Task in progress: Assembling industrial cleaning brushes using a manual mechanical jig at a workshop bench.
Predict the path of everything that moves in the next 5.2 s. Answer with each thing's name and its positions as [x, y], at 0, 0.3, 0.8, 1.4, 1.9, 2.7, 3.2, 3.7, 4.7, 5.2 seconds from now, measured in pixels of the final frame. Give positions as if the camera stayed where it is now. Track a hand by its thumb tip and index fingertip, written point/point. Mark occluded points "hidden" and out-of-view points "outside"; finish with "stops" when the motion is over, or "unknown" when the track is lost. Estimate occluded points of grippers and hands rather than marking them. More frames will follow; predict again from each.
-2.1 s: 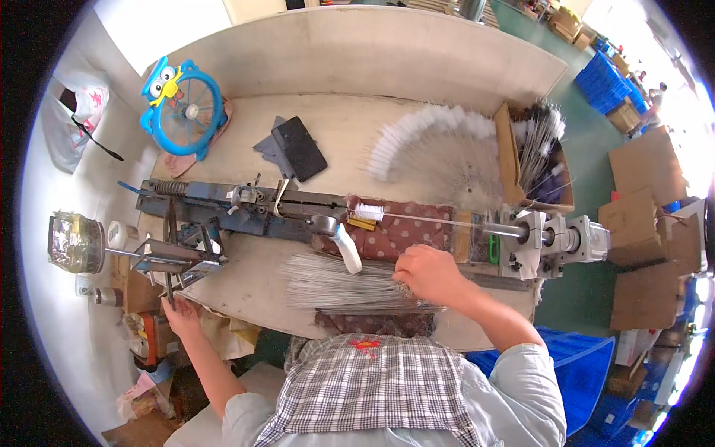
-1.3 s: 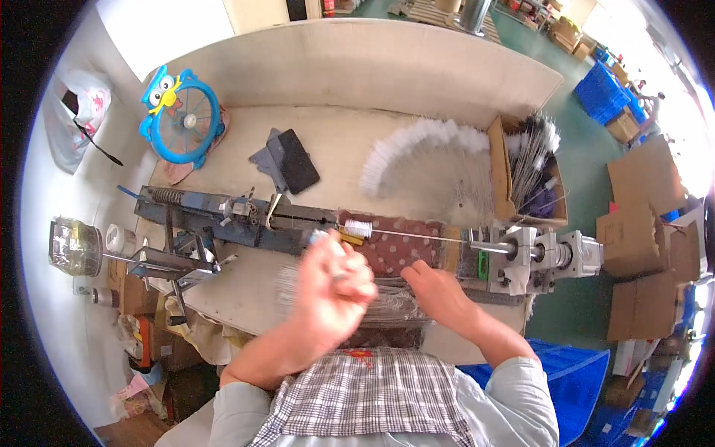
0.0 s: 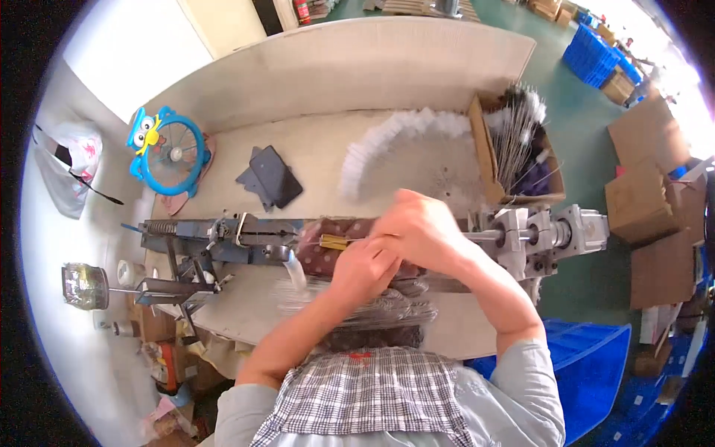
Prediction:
white-wrapped clamp lever: [295, 272] [295, 272] [326, 266] [308, 268] stops
small yellow block tool: [333, 241] [333, 241] [333, 241] [333, 241] [325, 258] [368, 234] [323, 226] [331, 229] [316, 227] [317, 227]
metal brush wire: hidden [380, 232] [387, 233] [362, 235] stops
tuft of white bristles: hidden hidden hidden hidden [221, 286] [356, 238] [312, 232] stops
left hand: [401, 256]/[401, 246] [296, 270]/[316, 278] [325, 263]/[321, 274] [317, 268]/[306, 267] [220, 288]/[229, 289] [359, 241]/[366, 240] [317, 239]/[328, 242] [307, 238]/[331, 235] [318, 240]/[324, 232] [308, 243]/[320, 236]
right hand: [380, 243]/[384, 238] [306, 242]/[311, 236] [312, 239]/[319, 233] [339, 250]/[334, 243] [353, 257]/[337, 247] [383, 236]/[381, 228] [334, 224]/[335, 217] [331, 238]/[331, 230] [342, 245]/[334, 233] [331, 248]/[322, 235]

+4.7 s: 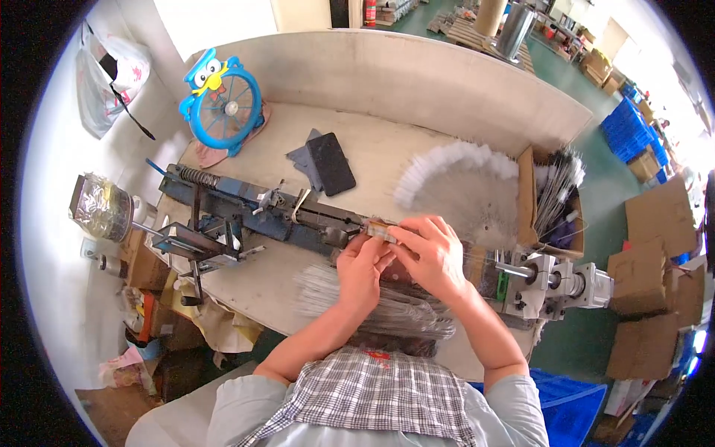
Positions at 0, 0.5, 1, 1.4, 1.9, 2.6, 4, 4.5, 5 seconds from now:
white-wrapped clamp lever: [356, 264] [356, 264] [356, 264] [356, 264] [356, 264] [356, 264] [318, 249] stops
small yellow block tool: [380, 223] [379, 224] [381, 222] hidden hidden [380, 245] stops
metal brush wire: hidden hidden hidden hidden hidden hidden hidden [507, 151] [439, 233]
tuft of white bristles: [379, 232] [381, 232] [383, 233] [380, 232] [392, 234] [392, 234] [392, 234] [399, 243] hidden
left hand: [375, 236]/[382, 231] [363, 236]/[375, 233] [366, 238]/[377, 234] [381, 238]/[382, 233] [348, 232]/[379, 228] [272, 265]/[280, 261] [306, 242]/[342, 262] [473, 269]/[477, 250] [451, 228]/[453, 223]
right hand: [399, 247]/[397, 234] [389, 247]/[385, 232] [390, 244]/[390, 224] [398, 248]/[397, 234] [411, 252]/[413, 237] [406, 303]/[407, 293] [469, 298]/[463, 289] [504, 244]/[501, 232] [467, 253]/[469, 249]

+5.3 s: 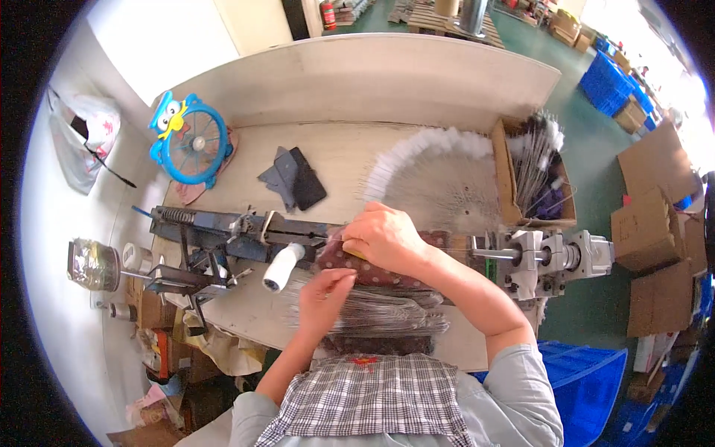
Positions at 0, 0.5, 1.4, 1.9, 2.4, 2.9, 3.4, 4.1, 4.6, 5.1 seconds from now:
white-wrapped clamp lever: [283, 267] [336, 275] [324, 274] [324, 274] [324, 274] hidden hidden hidden hidden hidden
small yellow block tool: [354, 253] [354, 253] [354, 268] [364, 263] [401, 245] [352, 225] [351, 241] [351, 232] [344, 233] [343, 232]
metal brush wire: [441, 248] [418, 249] [381, 243] [381, 243] [381, 243] hidden hidden hidden hidden hidden
tuft of white bristles: hidden hidden hidden [254, 279] [384, 246] [338, 237] [343, 240] [338, 240] [343, 241] [348, 242]
left hand: [349, 279]/[353, 277] [347, 272]/[338, 282] [247, 280]/[256, 283] [253, 283]/[259, 288] [378, 250]/[387, 252] [341, 246]/[351, 248] [328, 240]/[357, 244] [340, 245]/[345, 240] stops
right hand: [350, 244]/[352, 240] [338, 242]/[341, 238] [363, 273]/[364, 265] [381, 263]/[372, 250] [411, 245]/[409, 235] [367, 229]/[369, 222] [354, 240]/[356, 232] [358, 254]/[352, 238] [362, 254]/[355, 239] [359, 252]/[354, 232]

